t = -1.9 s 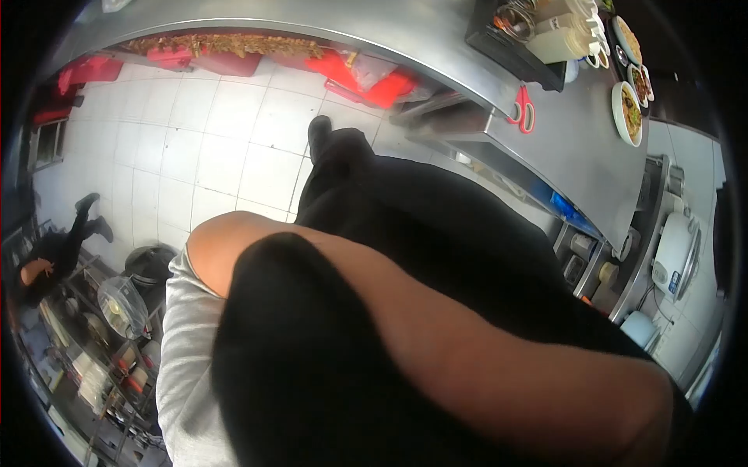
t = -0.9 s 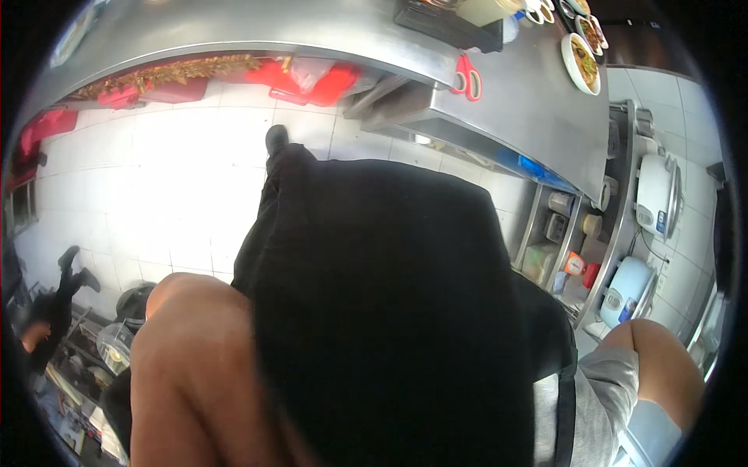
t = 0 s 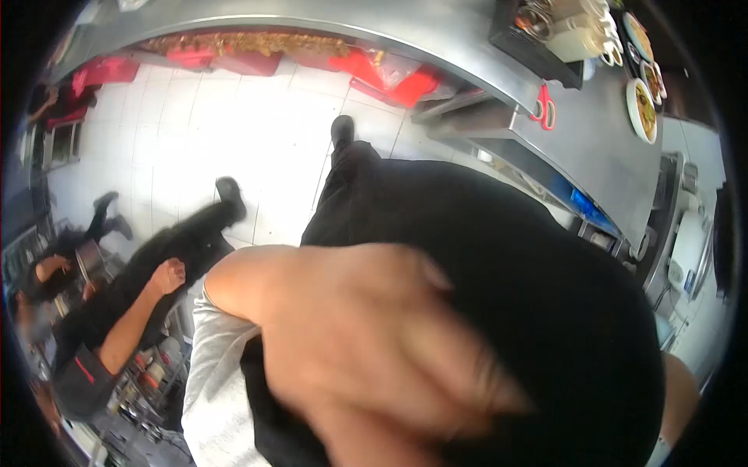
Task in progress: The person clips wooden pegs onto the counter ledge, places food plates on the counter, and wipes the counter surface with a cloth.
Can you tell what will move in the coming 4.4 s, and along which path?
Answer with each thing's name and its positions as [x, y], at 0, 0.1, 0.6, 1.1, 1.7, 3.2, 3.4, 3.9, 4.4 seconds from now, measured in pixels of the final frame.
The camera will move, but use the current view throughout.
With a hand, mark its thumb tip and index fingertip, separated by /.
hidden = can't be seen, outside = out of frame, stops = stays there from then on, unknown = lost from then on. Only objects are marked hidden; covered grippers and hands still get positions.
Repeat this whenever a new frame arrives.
left hand: [355, 199]/[380, 180] [348, 179]/[371, 159] [407, 415]/[559, 388] unknown

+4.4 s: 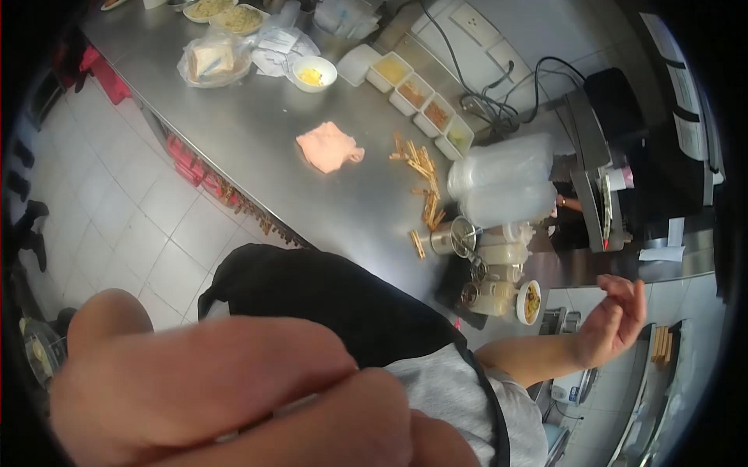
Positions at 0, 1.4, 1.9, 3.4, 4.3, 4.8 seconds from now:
pink cloth: [328, 147] [328, 147] [328, 147] [349, 133] [294, 164] [354, 75]
pile of wooden pegs: [422, 173] [422, 173] [422, 173] [422, 173] [415, 158] [407, 192]
left hand: [365, 428]/[387, 407] outside [392, 459]/[402, 449] [346, 132]/[357, 121] [303, 197]/[313, 201] [392, 88]/[410, 89]
right hand: [617, 316]/[636, 280] [655, 372]/[675, 350] [658, 369]/[677, 344] [429, 213]/[426, 196] [417, 152]/[427, 144] [381, 172]/[387, 156]

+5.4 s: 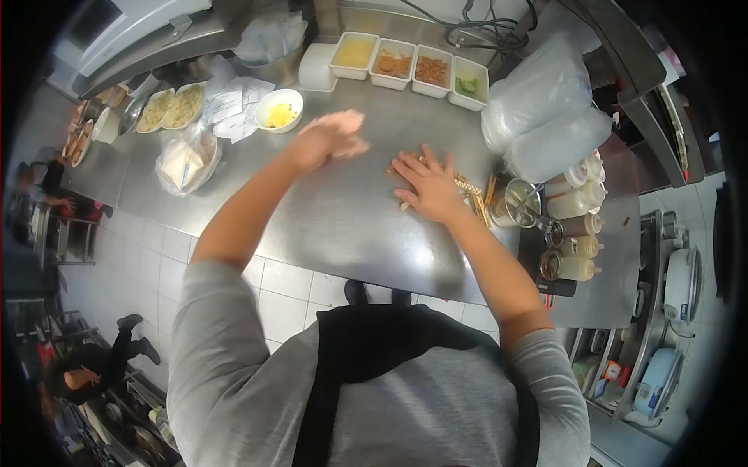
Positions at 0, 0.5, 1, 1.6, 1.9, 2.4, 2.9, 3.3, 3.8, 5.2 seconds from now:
pink cloth: [344, 126] [283, 270] [345, 142] stops
pile of wooden pegs: [444, 181] [430, 165] [434, 163] [419, 163] stops
wooden peg: hidden hidden hidden hidden hidden [346, 213] [298, 211] [273, 199] [234, 220] [197, 290]
left hand: [355, 146]/[359, 127] [267, 252]/[280, 248] [337, 185]/[368, 166] [256, 284]/[262, 266] [257, 314]/[258, 297] [250, 341]/[243, 327] [167, 264]/[169, 258] [161, 215]/[163, 210] [164, 218]/[163, 218] [163, 219]/[164, 218]
right hand: [402, 192]/[399, 162] [425, 181]/[432, 149] [438, 195]/[459, 171] [451, 155]/[450, 150] [440, 156]/[443, 149] [360, 200]/[359, 186] [304, 202]/[316, 197] [263, 213]/[271, 206] [240, 225]/[243, 220] [196, 298]/[198, 289]

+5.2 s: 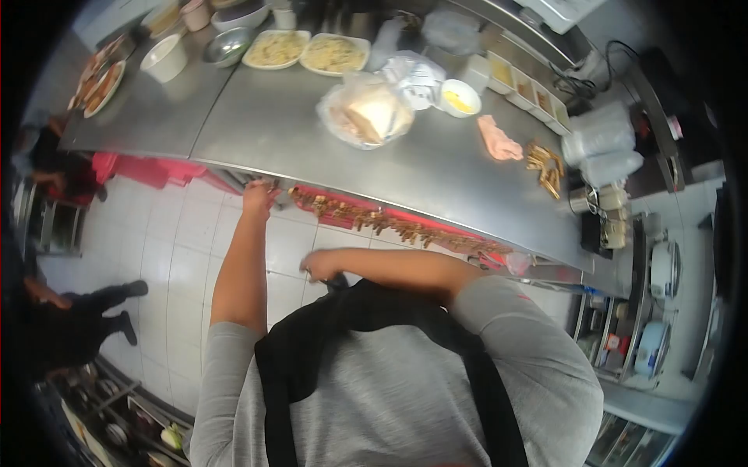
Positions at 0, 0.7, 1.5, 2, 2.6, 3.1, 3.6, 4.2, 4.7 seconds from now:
wooden peg: hidden hidden [511, 205] [408, 230] [339, 252] [332, 250] [322, 237] hidden hidden
left hand: [270, 180]/[267, 179] [337, 226]/[335, 217] [343, 209]/[344, 196] [332, 215]/[333, 212] [324, 217]/[327, 216] [322, 216]/[325, 210] [308, 219]/[321, 215] [317, 218]/[325, 211] [334, 210]/[341, 204]
right hand: [310, 282]/[305, 271] [535, 171]/[534, 169] [518, 212]/[521, 206] [418, 243]/[415, 233] [342, 262]/[343, 262] [333, 260]/[335, 260] [316, 244]/[319, 247] [312, 256]/[307, 243] [496, 178]/[497, 169]

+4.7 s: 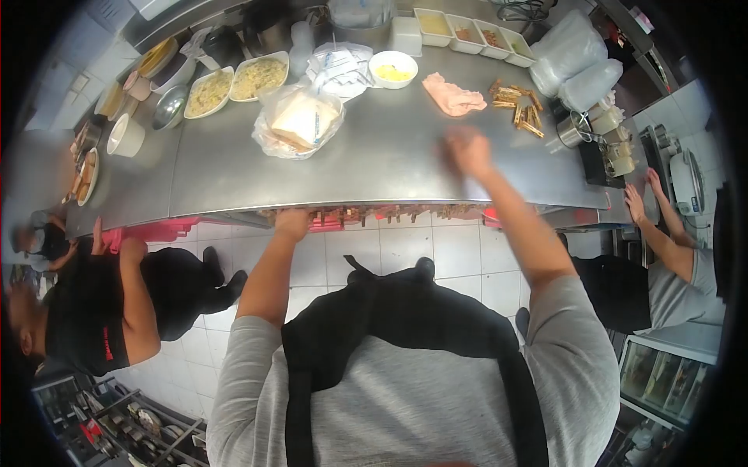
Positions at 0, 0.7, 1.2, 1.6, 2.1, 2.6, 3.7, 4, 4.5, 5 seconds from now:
wooden peg: hidden hidden [508, 160] [475, 235] [449, 239] hidden hidden hidden hidden hidden
wooden peg: [532, 130] [532, 130] [532, 130] [532, 130] [532, 130] [532, 130] [523, 218] [519, 240] [511, 230] hidden
left hand: [307, 221]/[314, 213] [378, 229]/[378, 208] [440, 215]/[436, 206] [440, 223]/[441, 216] [436, 231]/[443, 225] [438, 220]/[437, 213] [513, 216]/[508, 211] [497, 217]/[494, 220] [508, 218]/[505, 218] [501, 217]/[495, 210]
right hand: [452, 138]/[451, 128] [495, 113]/[488, 101] [519, 167]/[519, 160] [479, 246]/[478, 243] [451, 248]/[452, 252] [478, 232]/[472, 231] [558, 274]/[550, 268] [527, 248]/[523, 243] [513, 233]/[511, 231] [537, 196]/[531, 193]

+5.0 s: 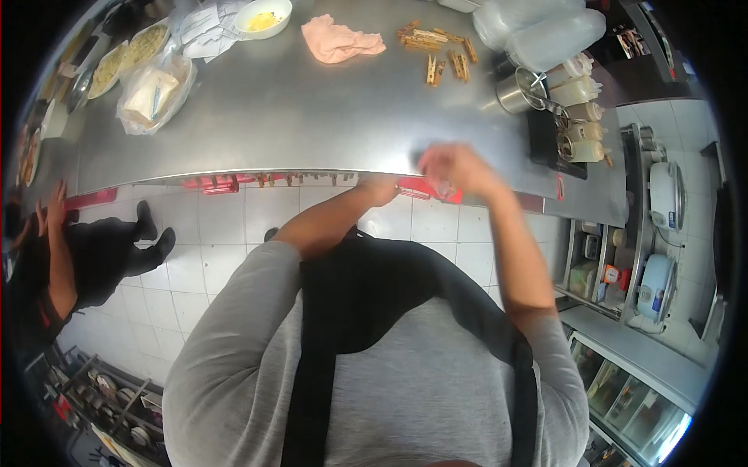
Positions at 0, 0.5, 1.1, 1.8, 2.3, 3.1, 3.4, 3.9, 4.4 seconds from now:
wooden peg: [438, 74] [449, 80] [466, 106] [467, 106] [466, 107] [468, 105] [468, 106] [467, 107] [468, 118]
left hand: [399, 189]/[395, 180] [315, 186]/[313, 174] [428, 414]/[423, 428] [384, 443]/[394, 459] [360, 446]/[384, 464] [251, 326]/[275, 310] [264, 177]/[274, 147] [267, 271]/[269, 262] [340, 195]/[358, 179]
right hand: [428, 169]/[422, 165] [455, 90]/[458, 82] [480, 122]/[483, 117] [477, 124]/[480, 117] [476, 123]/[480, 117] [476, 121]/[480, 117] [480, 119]/[479, 113] [477, 120]/[479, 114] [476, 134]/[483, 124]

